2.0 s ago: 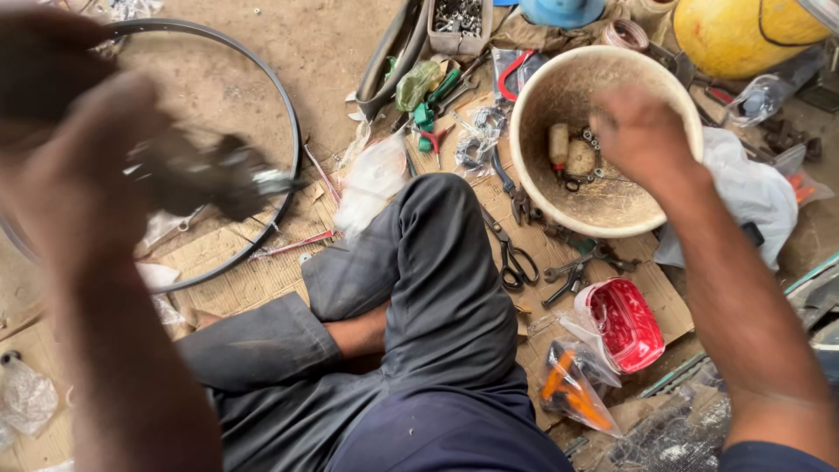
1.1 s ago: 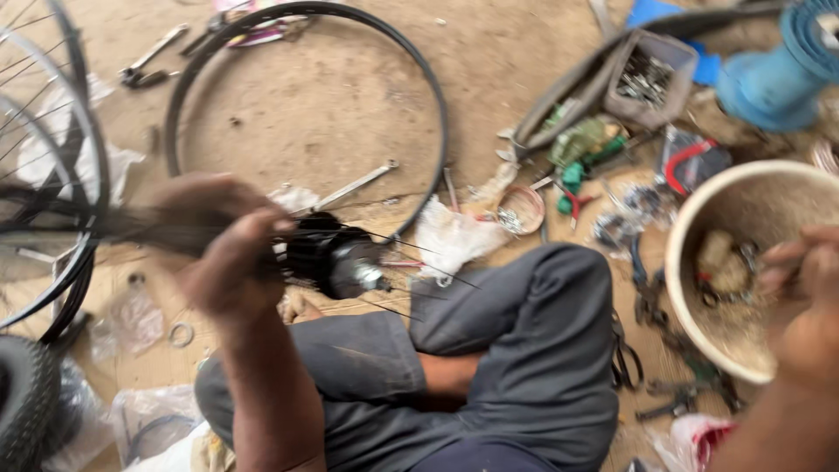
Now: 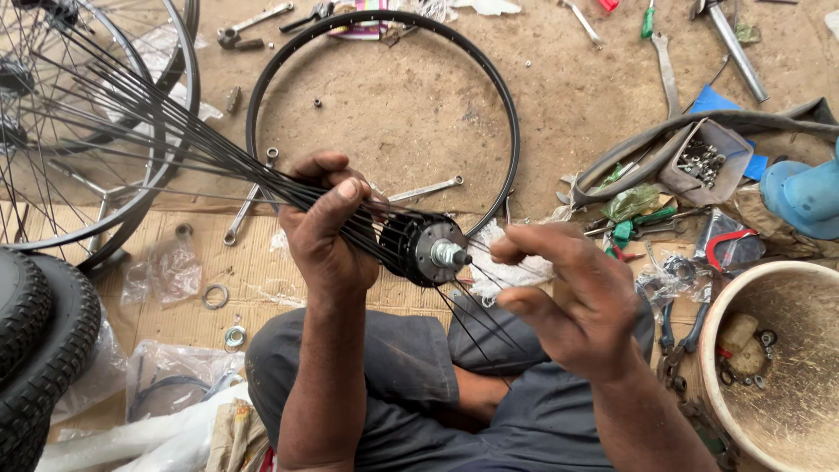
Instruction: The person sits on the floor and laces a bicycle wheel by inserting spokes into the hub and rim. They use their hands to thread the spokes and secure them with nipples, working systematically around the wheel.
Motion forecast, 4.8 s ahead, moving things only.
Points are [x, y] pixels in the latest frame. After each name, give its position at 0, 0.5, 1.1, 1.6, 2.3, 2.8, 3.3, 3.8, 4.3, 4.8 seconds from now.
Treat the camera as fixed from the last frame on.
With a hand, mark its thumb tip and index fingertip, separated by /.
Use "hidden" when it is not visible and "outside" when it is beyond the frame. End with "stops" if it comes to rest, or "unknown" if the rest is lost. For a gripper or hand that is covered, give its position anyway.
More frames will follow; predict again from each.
bicycle hub with black spokes: [422, 248] [464, 283] [375, 159] [405, 161] [409, 155] [409, 154] [394, 153] stops
left hand: [351, 188]/[337, 158] [479, 206]/[464, 170] [293, 118]/[283, 104] [335, 176]/[328, 173] [339, 172]/[328, 169] [336, 172]/[338, 174] [363, 181]/[362, 165] [370, 191]/[369, 194] [396, 193]/[397, 197] [396, 201]/[395, 196]
right hand: [509, 301]/[521, 241] [479, 200]/[432, 209] [456, 235]/[452, 222] [480, 181]/[487, 173] [453, 153]/[457, 162] [446, 230]/[440, 225] [424, 229]/[418, 224] [426, 224]/[419, 222] [422, 224]/[418, 228] [410, 237]/[411, 233]

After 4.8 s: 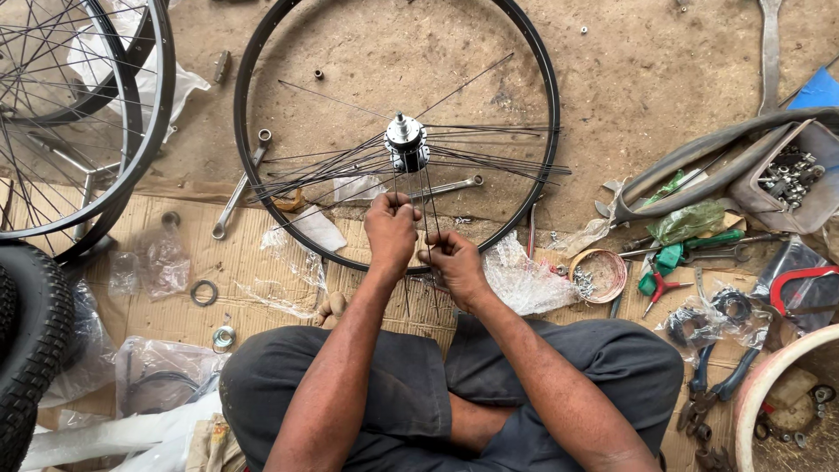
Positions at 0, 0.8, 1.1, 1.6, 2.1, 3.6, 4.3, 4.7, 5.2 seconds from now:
bicycle hub with black spokes: [406, 144] [414, 152] [412, 148] [406, 147] [399, 159] [404, 159] [400, 160] [402, 166] [406, 171]
black bicycle rim: [397, 118] [397, 118] [397, 118] [397, 124] [397, 154] [379, 158] [385, 161] [381, 167] [378, 173]
left hand: [409, 206]/[408, 200] [427, 210]/[434, 211] [432, 213]/[431, 217] [414, 275]/[415, 268] [402, 303]/[417, 296] [390, 266]/[395, 256] [465, 291]/[457, 303] [461, 294]/[454, 306] [460, 300]/[452, 311]
right hand: [423, 250]/[425, 244] [433, 254]/[427, 259] [433, 252]/[432, 255] [432, 244]/[434, 253] [435, 242]/[442, 254] [445, 262]/[445, 270] [454, 267]/[452, 268] [463, 267]/[457, 262] [469, 264]/[465, 259]

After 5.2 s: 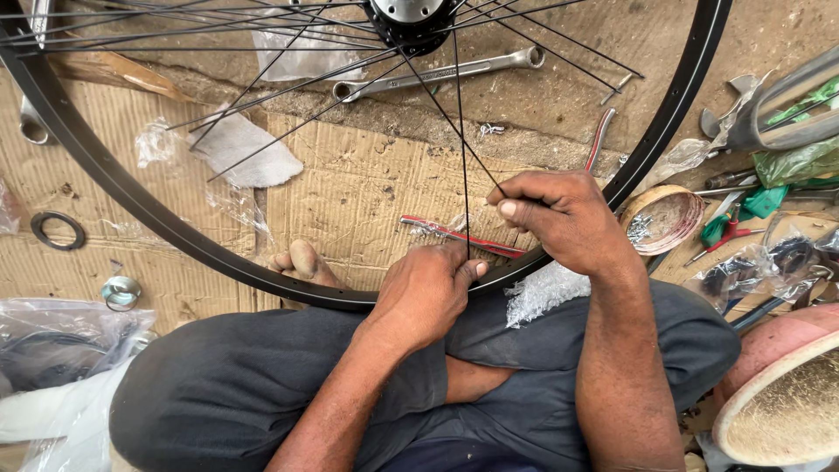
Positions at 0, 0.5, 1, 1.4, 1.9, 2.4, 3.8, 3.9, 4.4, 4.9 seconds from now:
bicycle hub with black spokes: [410, 14] [409, 10] [412, 8] [419, 5] [400, 7] [389, 23] [431, 5] [428, 11] [431, 1] outside
black bicycle rim: [361, 24] [346, 17] [342, 15] [351, 9] [328, 17] [334, 15] outside outside outside outside
crumpled white plastic wrap: [551, 288] [551, 288] [551, 288] [551, 288] [533, 321] outside outside stops
left hand: [481, 264]/[464, 271] [477, 260]/[458, 269] [475, 256]/[458, 264] [475, 252]/[456, 254] [457, 254]/[437, 248] [456, 239]/[430, 255] [466, 240]/[442, 243] [467, 243]/[443, 244] [470, 239]/[443, 244] [471, 236]/[447, 240]
right hand: [502, 210]/[494, 197] [499, 204]/[491, 191] [497, 200]/[491, 192] [539, 193]/[543, 173] [573, 335]/[573, 315] [802, 272]/outside [614, 202]/[616, 188] [614, 200]/[614, 185] [614, 225]/[606, 204] [615, 211]/[611, 196]

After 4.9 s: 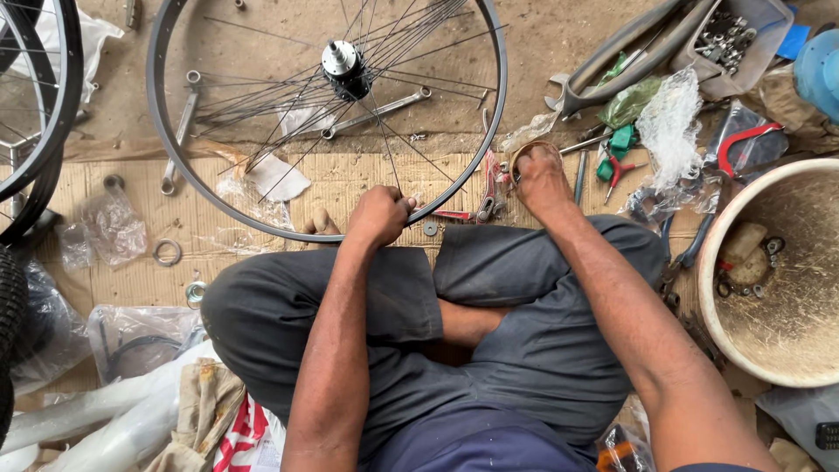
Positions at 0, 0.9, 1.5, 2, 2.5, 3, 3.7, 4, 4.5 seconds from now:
handful of silver spoke nipples: hidden [580, 157] [446, 245] [441, 241] [433, 239] [427, 238] [428, 232] [430, 244] [431, 243]
right hand: [532, 179]/[524, 170] [580, 160]/[577, 143] [452, 230]/[443, 221] [449, 229]/[436, 219] [439, 231]/[438, 226] [430, 232]/[430, 226] [441, 214]/[425, 216] stops

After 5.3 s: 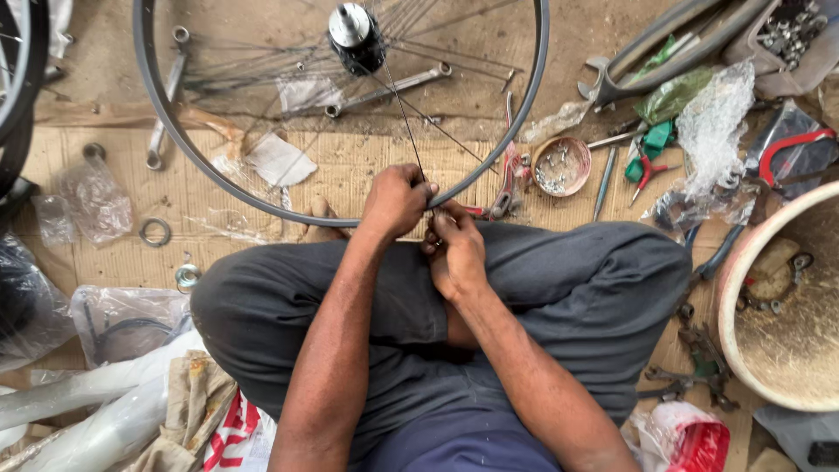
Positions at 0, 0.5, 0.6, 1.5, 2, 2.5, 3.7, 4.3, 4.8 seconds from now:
black bicycle rim: [341, 31] [337, 30] [340, 34] [336, 31] [320, 36] [322, 37] [324, 34] [318, 27] [320, 21]
handful of silver spoke nipples: [437, 239] [434, 240] [435, 240] [453, 232] [463, 227] [467, 221] hidden hidden hidden
left hand: [433, 186]/[419, 193] [432, 186]/[417, 193] [432, 186]/[419, 193] [423, 190]/[411, 191] [422, 188]/[406, 166] [450, 193]/[442, 168] stops
right hand: [441, 215]/[441, 203] [443, 213]/[437, 206] [444, 213]/[432, 207] [440, 219]/[436, 212] [473, 210]/[471, 204] [469, 206]/[468, 201] [475, 195]/[469, 191] [475, 191]/[468, 185] [472, 188]/[462, 184]

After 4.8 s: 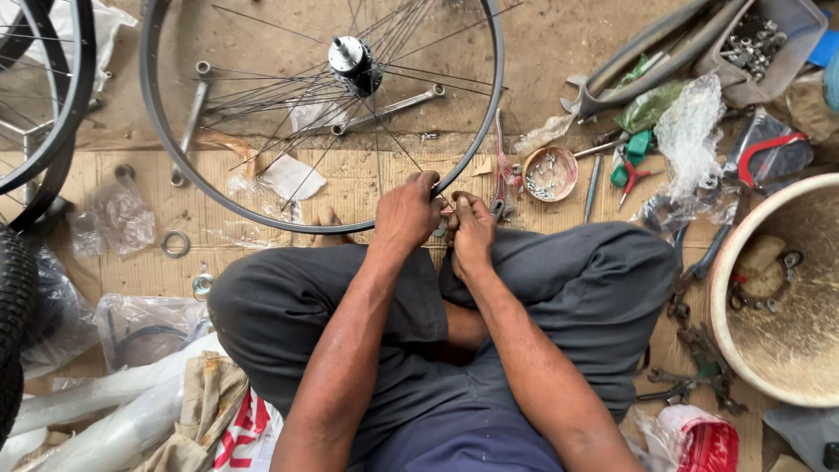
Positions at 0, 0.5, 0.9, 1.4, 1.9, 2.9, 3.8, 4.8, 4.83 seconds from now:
bicycle hub with black spokes: [354, 66] [352, 69] [349, 62] [340, 38] [351, 59] [337, 58] stops
black bicycle rim: [321, 59] [320, 61] [350, 67] [344, 54] [355, 69] [340, 71] [333, 59] [327, 64] [327, 64]
left hand: [442, 204]/[433, 180] [445, 215]/[432, 179] [416, 224]/[416, 216] [418, 186]/[401, 179] [408, 122]/[409, 126] [414, 124]/[422, 125] [426, 171]/[424, 182] stops
right hand: [464, 203]/[455, 200] [461, 203]/[460, 194] [495, 193]/[487, 199] [440, 67]/[447, 41] [392, 60]/[390, 73] [489, 202]/[486, 195] [468, 191]/[466, 188] [459, 191]/[457, 190] [459, 192]/[457, 190]

